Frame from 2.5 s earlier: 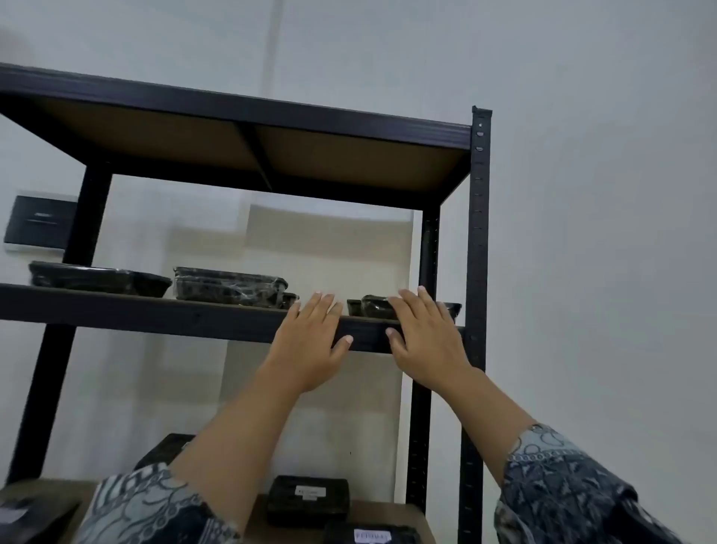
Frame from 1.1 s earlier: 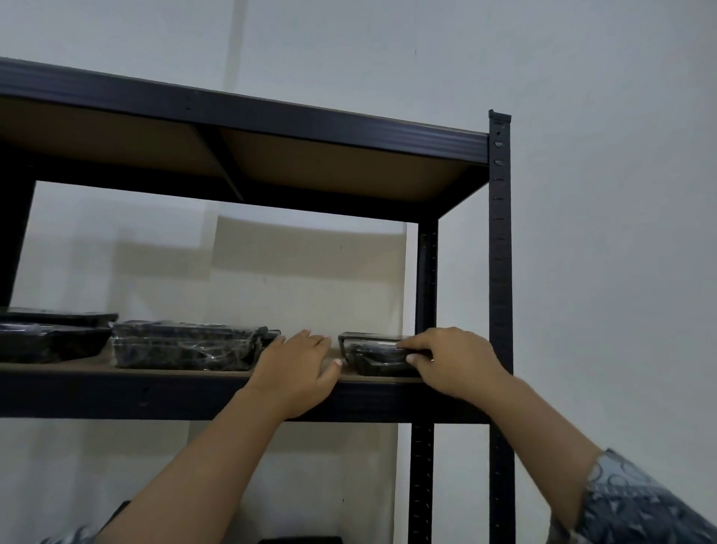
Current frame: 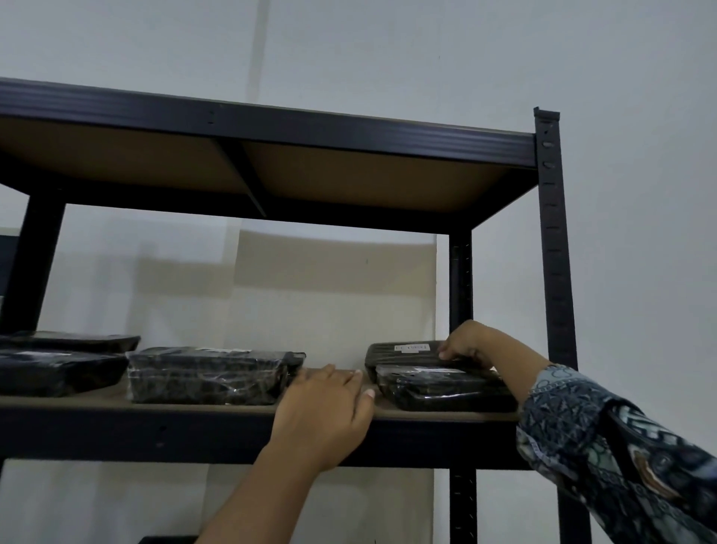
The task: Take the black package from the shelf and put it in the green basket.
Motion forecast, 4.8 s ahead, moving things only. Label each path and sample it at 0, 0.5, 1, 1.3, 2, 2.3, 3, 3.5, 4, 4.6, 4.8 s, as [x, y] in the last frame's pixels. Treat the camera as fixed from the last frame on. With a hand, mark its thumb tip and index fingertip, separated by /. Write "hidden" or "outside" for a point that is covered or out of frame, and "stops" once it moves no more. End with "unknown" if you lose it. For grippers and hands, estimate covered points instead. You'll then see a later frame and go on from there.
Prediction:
flat black package with blue RETURN label: [414, 354] [409, 319] [434, 321] [487, 429] outside outside outside outside outside stops
left hand: [369, 385]/[364, 361] [370, 385]/[365, 358] [365, 401]/[354, 375] [367, 504]/[362, 433] outside outside outside outside outside outside outside
right hand: [439, 356]/[446, 349] [436, 319]/[439, 284] [482, 334]/[497, 285] [554, 460]/[570, 391] outside outside outside outside outside outside outside

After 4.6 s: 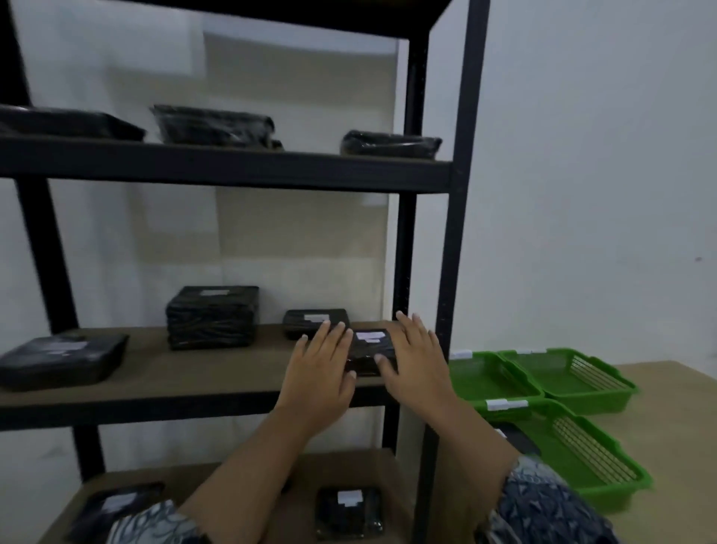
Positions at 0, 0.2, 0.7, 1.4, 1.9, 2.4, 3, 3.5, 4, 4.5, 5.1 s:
thick black package in wrinkled plastic wrap: [214, 127] [214, 127] [214, 127] [212, 130] [227, 116] [244, 108] [277, 221] [390, 318] [523, 385] [549, 443] [533, 468]
left hand: [354, 368]/[347, 330] [305, 319]/[297, 286] [222, 187]/[211, 148] [169, 134]/[146, 94] [168, 139]/[170, 127] [179, 165]/[176, 143] [204, 268]/[202, 236] [316, 340]/[315, 311] [455, 414]/[445, 389] [493, 454]/[475, 424] [503, 474]/[481, 436]
right hand: [377, 351]/[385, 315] [336, 304]/[343, 268] [266, 183]/[271, 146] [215, 117]/[240, 109] [240, 130]/[261, 104] [263, 150]/[279, 107] [292, 260]/[313, 223] [406, 353]/[421, 316] [542, 420]/[548, 378] [573, 472]/[568, 439] [559, 467]/[547, 462]

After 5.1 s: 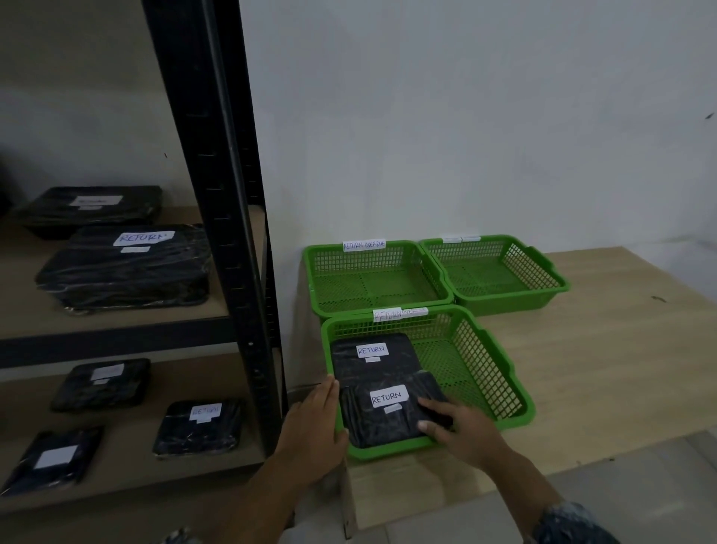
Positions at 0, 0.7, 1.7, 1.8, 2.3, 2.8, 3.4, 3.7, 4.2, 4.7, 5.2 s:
left hand: [348, 421]/[336, 371] [338, 418]/[331, 366] outside outside unknown
right hand: [415, 420]/[417, 396] [400, 403]/[407, 385] outside outside unknown

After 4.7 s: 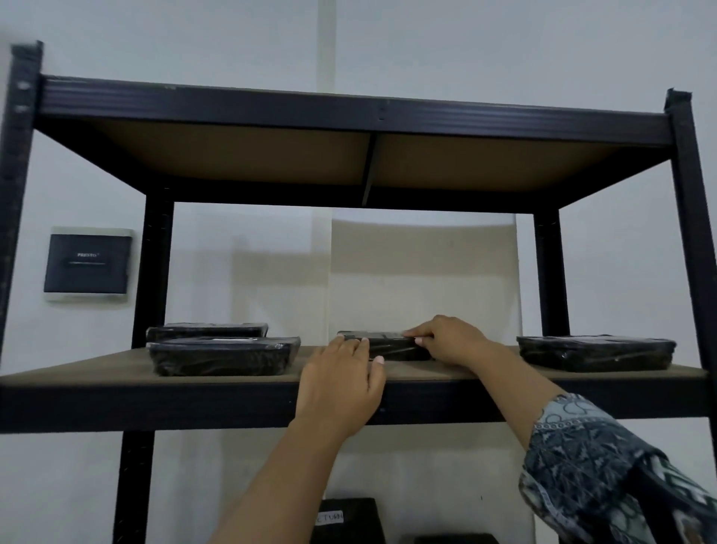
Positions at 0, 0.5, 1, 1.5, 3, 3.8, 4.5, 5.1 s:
wide black tray package with RETURN label: [223, 357] [223, 357] [214, 356] [248, 335] [287, 343] stops
rectangular black package with label at its edge: [207, 331] [207, 331] [207, 331] [207, 331] [216, 333] [192, 306] [218, 273] [324, 455]
left hand: [377, 351]/[367, 334] [334, 372]/[331, 328] [139, 335]/[140, 308] [125, 350]/[147, 333] [122, 355]/[155, 342] [118, 353]/[156, 344] [115, 361]/[137, 341] outside/[192, 534]
right hand: [416, 336]/[403, 330] [347, 338]/[343, 315] [224, 346]/[237, 338] [257, 359]/[269, 328] [221, 322]/[251, 318] [206, 299]/[223, 290] [244, 272]/[251, 269] [371, 495]/[373, 470]

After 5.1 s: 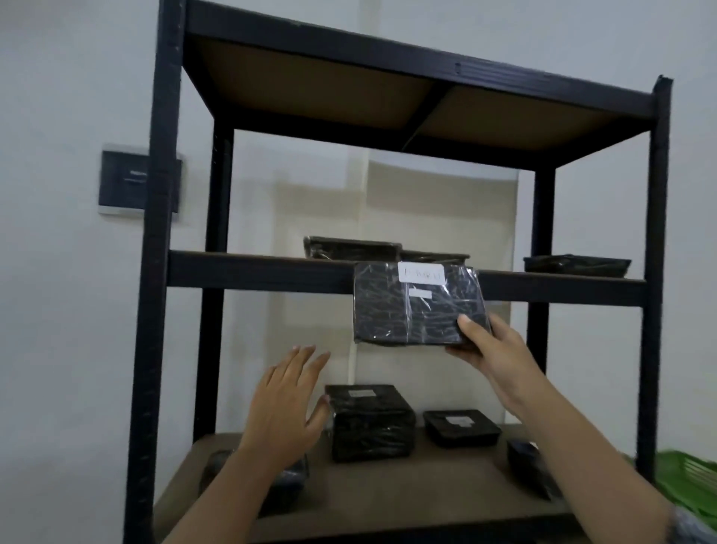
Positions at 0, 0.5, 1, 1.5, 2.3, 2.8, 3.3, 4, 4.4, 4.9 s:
rectangular black package with label at its edge: [419, 304] [549, 455] outside outside outside outside outside outside stops
deep black tub package with blue RETURN label: [531, 466] [531, 466] [531, 466] [531, 466] [531, 466] [531, 466] [531, 466] [531, 466] [531, 466] [547, 465]
left hand: [327, 393]/[325, 354] [451, 518]/[443, 464] outside outside outside outside outside outside/[711, 518] [660, 512]/[629, 474] [549, 495]/[511, 460]
right hand: [459, 318]/[453, 311] [600, 474]/[593, 459] outside outside outside outside outside outside [686, 506]/[658, 473] [590, 485]/[573, 450]

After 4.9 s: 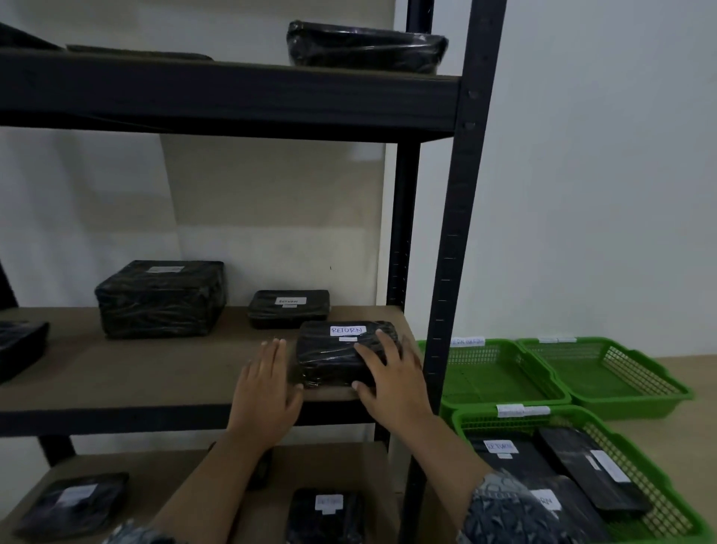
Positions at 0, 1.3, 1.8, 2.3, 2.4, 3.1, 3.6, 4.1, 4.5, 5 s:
deep black tub package with blue RETURN label: [346, 351] [434, 462] [559, 444] [520, 390] [508, 384] [457, 375] [454, 366] stops
left hand: [299, 383]/[280, 345] [372, 525]/[376, 459] [488, 510]/[485, 454] [479, 428]/[463, 395] [470, 414]/[454, 383] [458, 402]/[436, 378] [459, 401]/[436, 378] [479, 397]/[462, 367] [513, 442]/[501, 403] [394, 474]/[377, 414]
right hand: [356, 376]/[359, 338] [476, 517]/[455, 479] [590, 506]/[580, 468] [539, 432]/[530, 403] [529, 419]/[519, 394] [473, 388]/[463, 376] [469, 381]/[460, 363] [491, 388]/[486, 368] [506, 424]/[501, 402] [412, 475]/[398, 429]

